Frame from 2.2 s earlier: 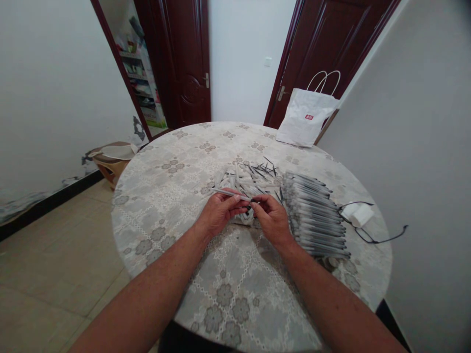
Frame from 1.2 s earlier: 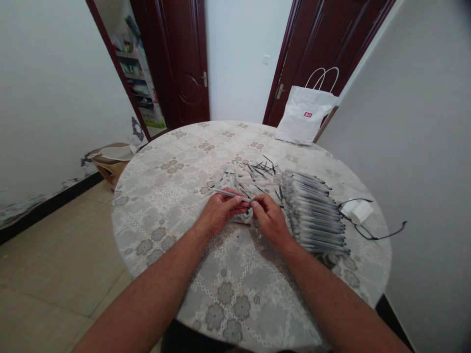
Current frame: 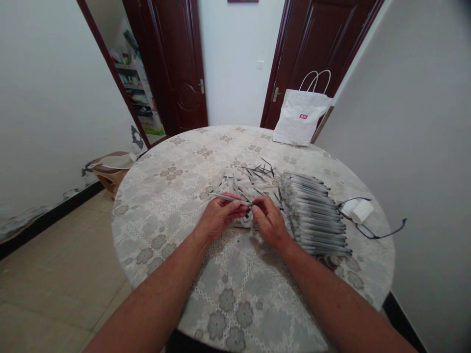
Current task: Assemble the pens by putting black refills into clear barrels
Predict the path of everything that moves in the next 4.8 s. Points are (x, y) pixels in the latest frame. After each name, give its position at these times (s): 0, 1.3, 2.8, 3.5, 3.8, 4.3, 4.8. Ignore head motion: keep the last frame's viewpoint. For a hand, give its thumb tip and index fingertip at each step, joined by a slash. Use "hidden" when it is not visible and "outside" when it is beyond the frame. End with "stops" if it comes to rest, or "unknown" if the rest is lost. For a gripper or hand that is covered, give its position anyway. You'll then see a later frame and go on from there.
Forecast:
clear pen barrel: (233, 200) (238, 201) (255, 188) (242, 196) stops
left hand: (241, 203)/(240, 201) (237, 199)/(236, 197) (246, 222)/(247, 220) (216, 187)/(213, 186) (220, 188)/(217, 188) stops
right hand: (254, 208)/(253, 208) (259, 204)/(258, 216) (269, 199)/(267, 195) (261, 206)/(258, 202) (258, 206)/(256, 203) (253, 210)/(250, 208) (252, 206)/(256, 211)

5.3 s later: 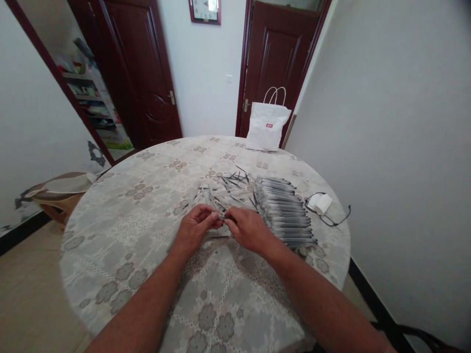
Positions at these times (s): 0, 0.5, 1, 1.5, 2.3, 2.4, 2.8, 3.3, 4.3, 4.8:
clear pen barrel: (221, 215) (274, 186) hidden hidden hidden hidden hidden hidden hidden hidden
clear pen barrel: hidden hidden hidden hidden hidden hidden hidden (200, 210) (190, 205) (195, 207)
black pen refill: (221, 236) hidden hidden hidden (227, 242) (221, 242) (222, 243) (228, 228) (224, 225) (223, 226)
left hand: (218, 214)/(214, 213) (236, 246)/(236, 241) (242, 257)/(242, 253) (222, 228)/(227, 224) (217, 227)/(221, 223) (208, 219)/(211, 214) (200, 220)/(193, 213) (205, 213)/(205, 213) (184, 200)/(183, 200) (199, 206)/(198, 203)
right hand: (228, 222)/(227, 222) (276, 188)/(275, 187) (276, 186)/(273, 185) (242, 214)/(240, 214) (231, 244)/(233, 243) (231, 243)/(232, 242) (232, 243)/(234, 243) (234, 231)/(235, 231) (231, 230)/(230, 228) (230, 230)/(229, 229)

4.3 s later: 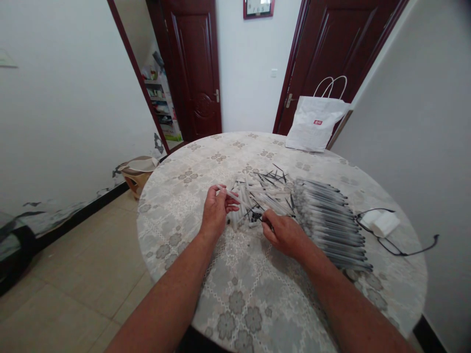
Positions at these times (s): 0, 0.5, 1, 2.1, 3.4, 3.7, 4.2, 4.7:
clear pen barrel: (230, 194) (234, 196) (244, 211) (225, 206) (233, 208) (233, 208) (237, 210) (238, 212)
left hand: (226, 189)/(225, 189) (239, 196)/(237, 193) (246, 202)/(244, 206) (229, 202)/(228, 207) (241, 207)/(237, 209) stops
right hand: (265, 225)/(264, 223) (264, 225)/(263, 224) (261, 224)/(257, 218) (276, 220)/(273, 219) (285, 231)/(280, 228) (284, 223)/(280, 223) (280, 232)/(276, 231) (265, 216)/(263, 213)

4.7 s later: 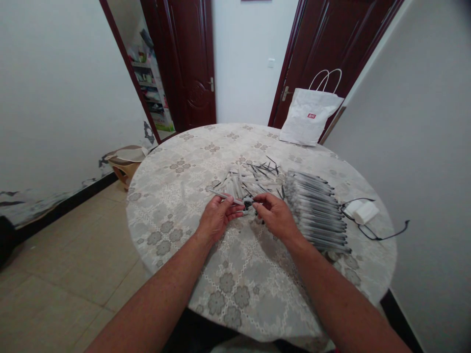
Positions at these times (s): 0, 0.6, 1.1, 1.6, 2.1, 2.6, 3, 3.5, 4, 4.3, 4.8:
clear pen barrel: (229, 200) (228, 199) (231, 201) (231, 202) (233, 204) (233, 203) (232, 202) (249, 191) (263, 185) (260, 184) (243, 196)
left hand: (235, 197)/(230, 199) (237, 200)/(233, 201) (240, 203)/(235, 202) (240, 204)/(236, 203) (240, 204)/(236, 204) (240, 204)/(236, 203) (240, 203)/(236, 204) (229, 195)/(229, 198) (245, 217)/(249, 214) (241, 210)/(244, 208) (217, 190)/(218, 189)
right hand: (255, 204)/(254, 202) (249, 208)/(249, 205) (251, 204)/(250, 212) (253, 205)/(252, 217) (253, 206)/(252, 216) (252, 208)/(251, 213) (251, 207)/(253, 218) (262, 200)/(258, 199) (274, 194)/(271, 189) (274, 195)/(271, 190) (266, 202)/(262, 197)

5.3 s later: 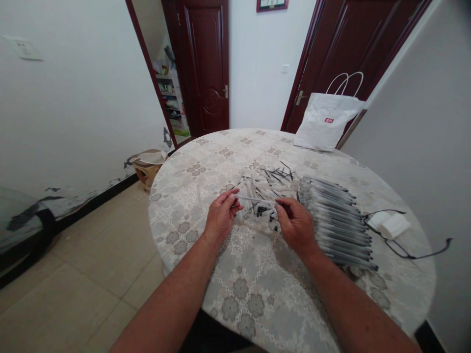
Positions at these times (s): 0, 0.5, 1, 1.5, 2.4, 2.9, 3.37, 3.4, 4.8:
clear pen barrel: (257, 200) (255, 202) (248, 206) (251, 207) (336, 191) hidden hidden hidden hidden
left hand: (236, 196)/(238, 191) (236, 196)/(238, 191) (235, 194)/(235, 191) (239, 195)/(239, 191) (198, 199)/(192, 194) (201, 205)/(201, 200) (221, 216)/(221, 214) (222, 217)/(222, 214) (224, 183)/(225, 182)
right hand: (280, 208)/(277, 203) (275, 210)/(272, 206) (262, 219)/(257, 215) (261, 215)/(260, 218) (341, 195)/(337, 191) (306, 197)/(301, 195) (275, 212)/(272, 213) (274, 213)/(270, 213) (252, 222)/(244, 220)

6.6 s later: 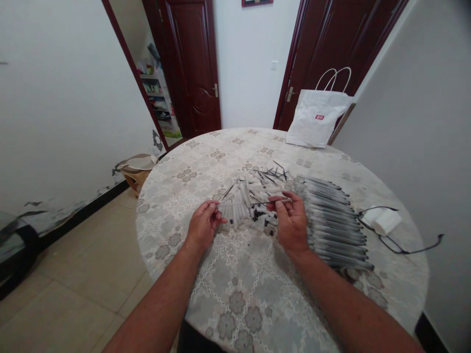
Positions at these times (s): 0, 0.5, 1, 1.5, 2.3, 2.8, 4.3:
clear pen barrel: (230, 204) (235, 206) (230, 202) (229, 202) (241, 214) (239, 218) (233, 221)
left hand: (218, 205)/(218, 204) (222, 206)/(222, 206) (218, 205)/(218, 202) (217, 205)/(218, 202) (226, 213)/(229, 209) (225, 214)/(228, 210) (219, 211)/(222, 209)
right hand: (279, 203)/(284, 195) (278, 202)/(282, 195) (276, 202)/(280, 198) (276, 203)/(280, 198) (260, 218)/(253, 211) (256, 226)/(251, 219) (246, 235)/(242, 226)

